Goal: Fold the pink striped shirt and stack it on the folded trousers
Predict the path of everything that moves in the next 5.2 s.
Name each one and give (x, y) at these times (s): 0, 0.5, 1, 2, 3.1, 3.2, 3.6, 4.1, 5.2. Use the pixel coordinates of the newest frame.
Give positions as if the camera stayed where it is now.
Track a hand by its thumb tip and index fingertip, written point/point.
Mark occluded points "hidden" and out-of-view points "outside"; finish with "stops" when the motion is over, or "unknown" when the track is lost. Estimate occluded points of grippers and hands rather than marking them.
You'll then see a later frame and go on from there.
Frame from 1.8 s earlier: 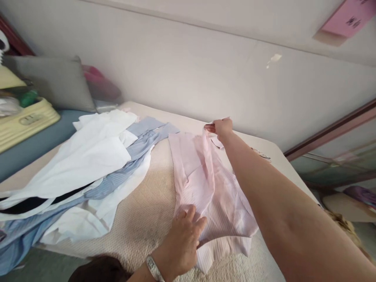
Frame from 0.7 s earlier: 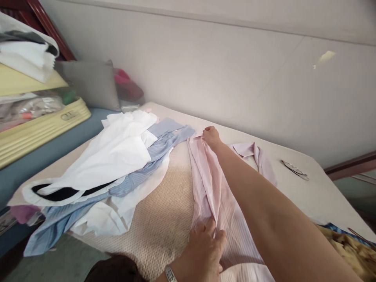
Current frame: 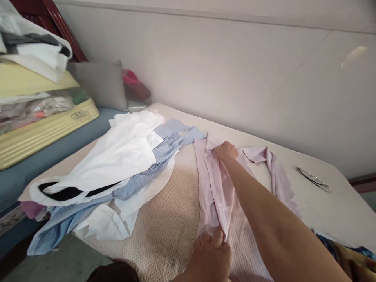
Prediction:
pink striped shirt: (230, 210) (231, 206) (235, 213) (255, 222) (253, 214) (253, 214) (252, 215) (253, 217) (253, 222)
left hand: outside/(230, 250) (224, 257)/(227, 252) outside/(229, 251) (196, 189)/(194, 196) (199, 186)/(196, 184) (201, 184)/(199, 181) (204, 190)/(204, 185) (223, 229)/(211, 226) (213, 240)/(215, 249)
right hand: (218, 148)/(221, 148) (220, 134)/(219, 135) (210, 142)/(209, 140) outside/(191, 266) outside outside/(232, 279) outside outside outside/(193, 280)

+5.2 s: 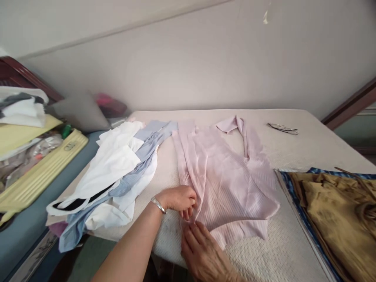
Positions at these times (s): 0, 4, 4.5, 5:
pink striped shirt: (223, 180) (208, 181) (209, 181) (214, 180)
left hand: (192, 203)/(193, 208) (203, 131)/(203, 123) (233, 131)/(234, 131) (248, 123)/(243, 124)

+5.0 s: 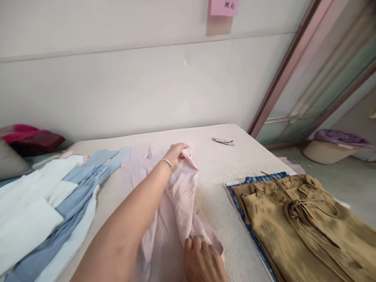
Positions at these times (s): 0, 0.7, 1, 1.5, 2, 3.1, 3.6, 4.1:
pink striped shirt: (169, 215) (164, 221) (164, 223) (158, 225) (159, 232) (163, 233) (164, 226) (161, 224)
left hand: (191, 144)/(187, 146) (99, 188)/(96, 190) (120, 208)/(118, 206) (50, 195)/(50, 195) (69, 200)/(69, 193) (170, 215)/(174, 219) (167, 167)/(166, 163) (137, 166)/(138, 166)
right hand: (194, 246)/(191, 251) (202, 254)/(191, 250) (202, 256)/(191, 252) (209, 256)/(196, 240) (213, 247)/(214, 241) (206, 237)/(208, 237) (203, 234)/(201, 236) (199, 236)/(198, 235)

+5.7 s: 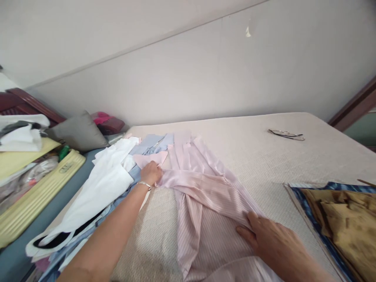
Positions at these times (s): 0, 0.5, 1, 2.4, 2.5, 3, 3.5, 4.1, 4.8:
pink striped shirt: (210, 210) (210, 209) hidden (208, 208) (208, 208) (204, 202) (205, 203) (205, 204) (212, 206)
left hand: (161, 167)/(156, 167) (137, 150)/(134, 154) unknown
right hand: (240, 225)/(248, 227) (240, 225)/(250, 228) (239, 225)/(249, 228) (243, 227)/(249, 228) (243, 227)/(249, 228) (243, 230)/(249, 228) (242, 231)/(250, 230) (237, 225)/(251, 228) (261, 230)/(253, 231)

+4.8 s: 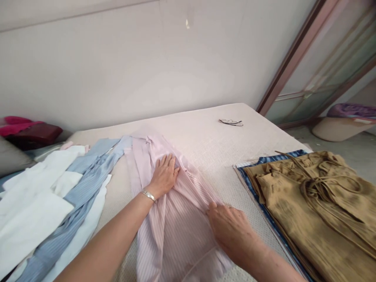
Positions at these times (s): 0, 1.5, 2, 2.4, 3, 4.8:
pink striped shirt: (175, 208) (176, 209) (177, 210) (177, 218) (176, 211) (174, 205)
left hand: (177, 168)/(177, 159) (171, 154)/(172, 154) (173, 167)/(180, 164) (177, 191)/(192, 186) outside (126, 166)/(125, 169)
right hand: (219, 217)/(213, 220) (227, 216)/(220, 217) (222, 196)/(227, 206) (222, 220)/(220, 217) (234, 205)/(235, 214) (216, 212)/(226, 214)

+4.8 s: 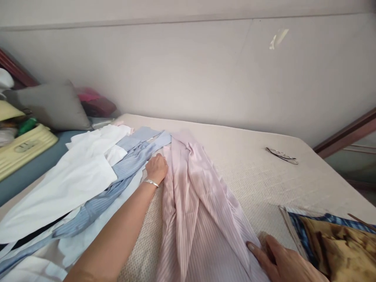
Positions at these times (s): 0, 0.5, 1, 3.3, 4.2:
pink striped shirt: (200, 215) (200, 209) (194, 199) (191, 198) (199, 198)
left hand: (165, 158)/(161, 160) (164, 159)/(162, 161) (182, 161)/(179, 156) unknown

